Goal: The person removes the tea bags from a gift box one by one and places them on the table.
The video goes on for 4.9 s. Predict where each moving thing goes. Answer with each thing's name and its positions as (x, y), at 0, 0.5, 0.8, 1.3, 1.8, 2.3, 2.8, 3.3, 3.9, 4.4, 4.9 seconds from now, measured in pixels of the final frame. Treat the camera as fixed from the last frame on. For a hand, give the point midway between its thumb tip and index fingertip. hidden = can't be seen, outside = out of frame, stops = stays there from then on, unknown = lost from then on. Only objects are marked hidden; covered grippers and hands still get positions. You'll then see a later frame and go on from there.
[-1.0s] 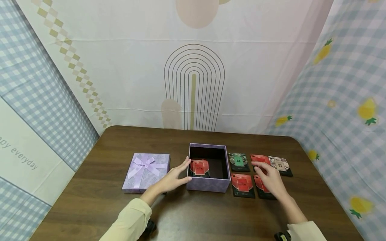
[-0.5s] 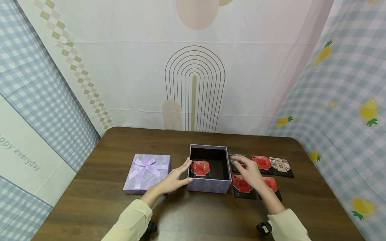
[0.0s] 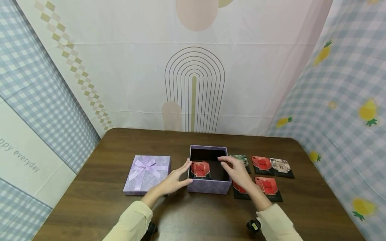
red and black tea bag packet: (201, 170) (201, 170) (201, 170) (201, 170) (201, 170) (199, 170) (198, 168) (198, 167) (200, 160) (205, 155) (209, 155)
right hand: (221, 160) (211, 160) (207, 159) (206, 161) (206, 171) (202, 170) (201, 165) (198, 169) (202, 165) (209, 160) (213, 158)

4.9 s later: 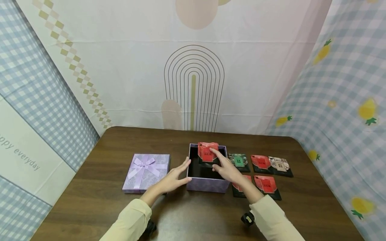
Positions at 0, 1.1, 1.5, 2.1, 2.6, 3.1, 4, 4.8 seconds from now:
red and black tea bag packet: (208, 153) (215, 152) (220, 153) (230, 154) (239, 155) (248, 159) (261, 172) (284, 185)
right hand: (212, 157) (221, 154) (225, 155) (235, 156) (245, 158) (254, 161) (267, 174) (290, 188)

